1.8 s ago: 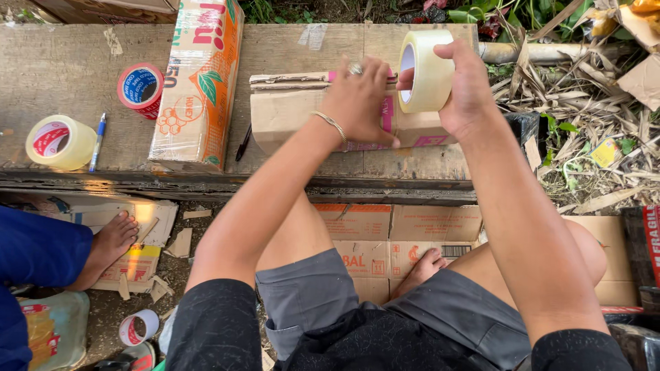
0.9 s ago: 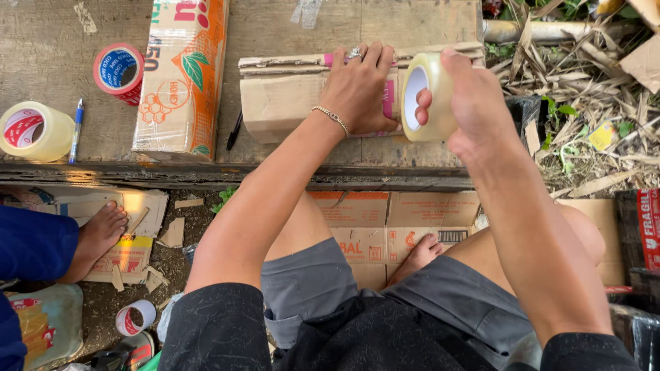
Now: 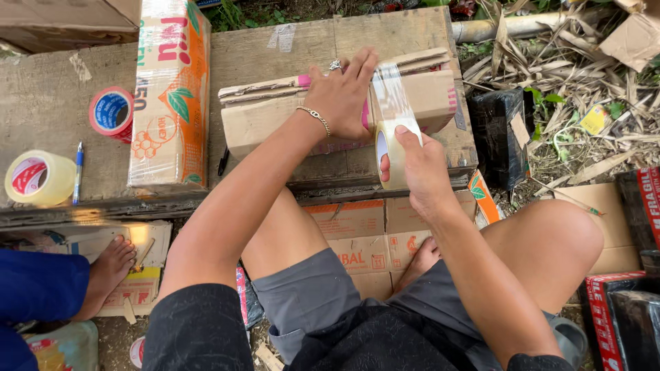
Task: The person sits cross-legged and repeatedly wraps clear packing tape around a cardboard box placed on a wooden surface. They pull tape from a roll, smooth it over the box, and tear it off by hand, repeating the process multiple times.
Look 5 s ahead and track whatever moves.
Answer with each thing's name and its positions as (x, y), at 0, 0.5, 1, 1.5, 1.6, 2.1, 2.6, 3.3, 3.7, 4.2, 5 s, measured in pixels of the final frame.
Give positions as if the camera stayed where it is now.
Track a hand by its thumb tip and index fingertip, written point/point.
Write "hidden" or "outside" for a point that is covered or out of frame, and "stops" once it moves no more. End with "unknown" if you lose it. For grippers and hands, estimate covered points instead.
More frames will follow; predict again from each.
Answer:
long brown cardboard box with pink print: (338, 107) (334, 102) (333, 101) (335, 96) (335, 96) (341, 103) (338, 108) (340, 125) stops
clear packing tape roll: (397, 155) (395, 150) (393, 147) (391, 144) (393, 141) (390, 157) (392, 175) (390, 203) (388, 212) (384, 202) (384, 190)
left hand: (365, 140)/(369, 56) (401, 29)/(385, 56) (412, 51)/(419, 51) (439, 71)/(410, 62) (449, 106)/(415, 69) (427, 122)/(428, 66) (428, 127)/(433, 76) (431, 150)/(442, 73) (430, 152)/(439, 77) (430, 153)/(440, 76) (438, 131)/(439, 70)
right hand: (399, 127)/(384, 142) (395, 128)/(382, 142) (392, 129)/(382, 141) (389, 126)/(381, 140) (389, 122)/(381, 135) (390, 130)/(377, 145) (391, 153)/(381, 165) (395, 179)/(378, 193) (393, 188)/(377, 200) (382, 181)/(374, 194) (385, 164)/(373, 178)

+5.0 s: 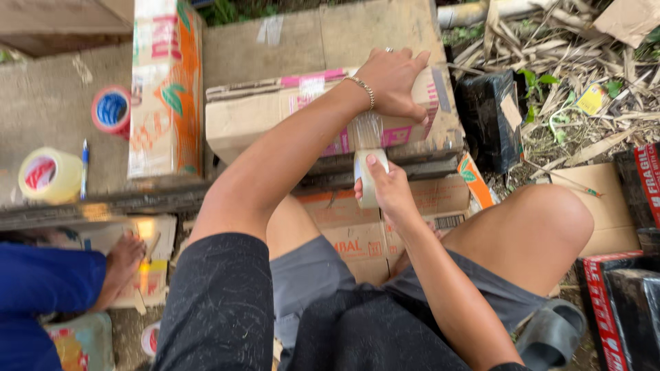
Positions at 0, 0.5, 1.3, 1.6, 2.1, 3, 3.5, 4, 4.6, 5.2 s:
long brown cardboard box with pink print: (322, 115) (318, 89) (314, 78) (317, 90) (317, 107) (325, 101) (326, 103) (317, 105) (316, 93) (317, 90)
clear packing tape roll: (371, 177) (375, 117) (373, 102) (377, 113) (375, 106) (384, 156) (379, 165) (378, 112) (371, 74) (379, 139)
left hand: (420, 118)/(418, 59) (417, 56)/(410, 62) (324, 117)/(317, 32) (325, 126)/(326, 53) (339, 142)/(330, 62) (349, 132)/(336, 57) (351, 137)/(337, 66) (340, 109)/(335, 89) (354, 128)/(330, 50) (354, 123)/(326, 52)
right hand: (370, 152)/(360, 167) (369, 98)/(367, 102) (365, 68)/(359, 83) (371, 81)/(362, 94) (368, 58)/(360, 84) (389, 135)/(378, 143) (382, 148)/(375, 153) (371, 98)/(367, 97) (372, 57)/(362, 63) (384, 115)/(373, 122)

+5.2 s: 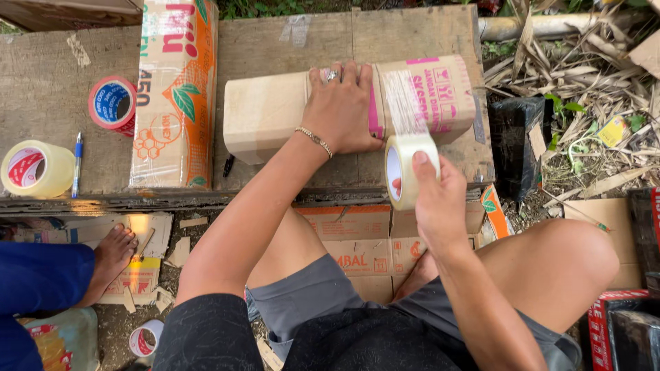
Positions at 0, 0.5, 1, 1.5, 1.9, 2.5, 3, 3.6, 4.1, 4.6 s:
long brown cardboard box with pink print: (349, 109) (352, 107) (346, 126) (347, 106) (352, 107) (350, 102) (347, 117) (345, 118) (349, 105) (347, 109)
clear packing tape roll: (411, 171) (404, 175) (414, 147) (412, 89) (423, 130) (403, 175) (415, 176) (416, 112) (419, 103) (406, 175)
left hand: (382, 146)/(361, 64) (382, 144)/(364, 67) (373, 125)/(356, 112) (381, 151)/(366, 58) (375, 133)/(367, 62) (374, 147)/(365, 60) (365, 148)/(360, 79) (373, 129)/(372, 71) (375, 148)/(373, 59) (376, 146)/(371, 61)
right hand: (422, 147)/(406, 151) (410, 162)/(399, 164) (418, 127)/(405, 127) (415, 39)/(396, 71) (430, 100)/(417, 105) (406, 161)/(399, 166) (417, 154)/(408, 158) (415, 70)/(402, 87) (428, 82)/(412, 91) (415, 152)/(402, 156)

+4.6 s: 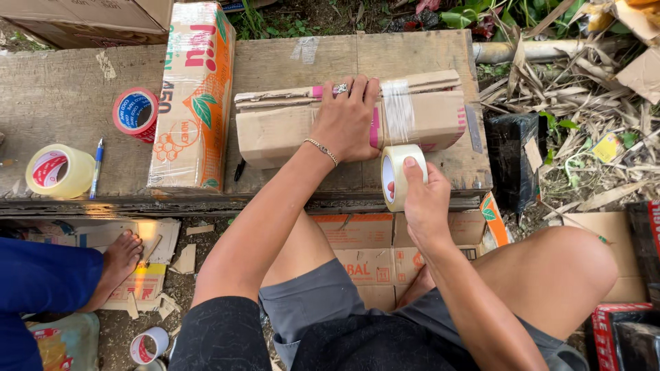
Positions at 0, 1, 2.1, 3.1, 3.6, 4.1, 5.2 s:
long brown cardboard box with pink print: (350, 118) (353, 139) (349, 110) (355, 134) (353, 136) (351, 120) (354, 118)
clear packing tape roll: (403, 177) (418, 168) (406, 154) (418, 183) (413, 140) (409, 80) (395, 187)
left hand: (376, 152)/(371, 76) (375, 149)/(369, 124) (373, 143)/(367, 72) (380, 154)/(365, 104) (376, 145)/(375, 91) (369, 161)/(368, 79) (371, 156)/(368, 80)
right hand: (411, 156)/(400, 161) (418, 148)/(407, 149) (416, 124)/(399, 133) (417, 165)/(408, 163) (410, 96)/(397, 123) (426, 44)/(397, 66) (403, 166)/(388, 174)

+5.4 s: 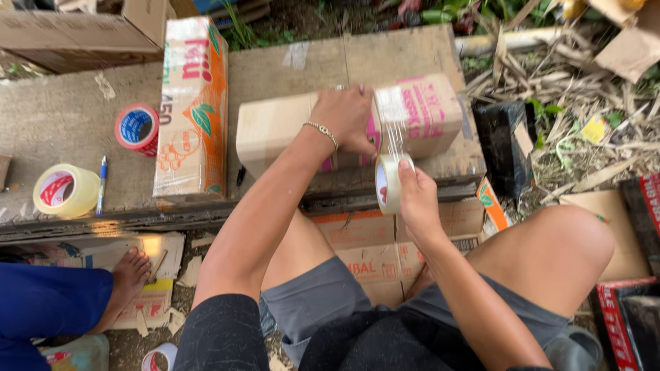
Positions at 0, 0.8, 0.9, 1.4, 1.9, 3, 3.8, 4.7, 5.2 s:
clear packing tape roll: (394, 183) (401, 122) (401, 114) (408, 179) (398, 183) (397, 115) (396, 202) (394, 199) (390, 200)
left hand: (371, 157)/(361, 93) (372, 170)/(360, 95) (371, 165)/(360, 90) (370, 158)/(360, 93) (376, 155)/(362, 85) (366, 166)/(357, 95) (370, 166)/(359, 94) (376, 159)/(426, 109) (384, 155)/(406, 109)
right hand: (405, 161)/(388, 169) (401, 96)/(387, 97) (403, 95)/(388, 99) (414, 161)/(399, 164) (402, 166)/(390, 173) (405, 113)/(394, 112) (400, 194)/(392, 194) (398, 189)/(387, 192) (405, 186)/(390, 189)

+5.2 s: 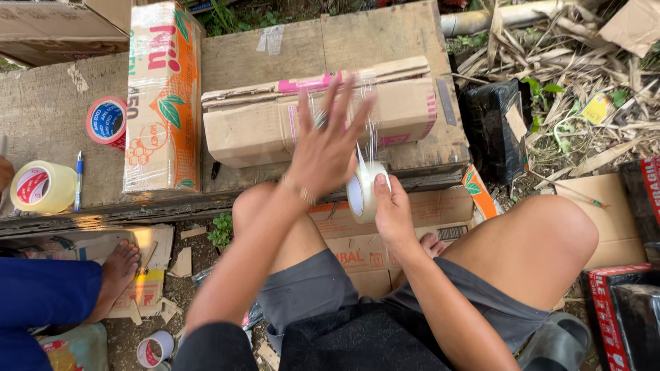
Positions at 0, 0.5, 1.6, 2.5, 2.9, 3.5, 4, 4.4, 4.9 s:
clear packing tape roll: (368, 192) (371, 196) (382, 203) (381, 202) (381, 203) (388, 228) (385, 226) (386, 229) (387, 231)
flat dark cutter blade: (445, 102) (445, 102) (494, 73) (425, 150) (422, 150) (492, 83) (451, 117) (448, 134) hidden
left hand: (357, 147)/(372, 98) (372, 180)/(367, 161) (376, 179)/(389, 172) (376, 177)/(390, 171) (376, 177)/(390, 171) (396, 206)/(409, 205) (396, 206)/(406, 206) (396, 209)/(405, 208) (396, 214)/(405, 212)
right hand: (382, 177)/(368, 180) (407, 182)/(405, 181) (503, 87)/(500, 78) (424, 149)/(400, 150) (419, 149)/(394, 151) (509, 96)/(502, 86) (456, 120)/(461, 116) (453, 128)/(462, 126) (390, 124)/(406, 68)

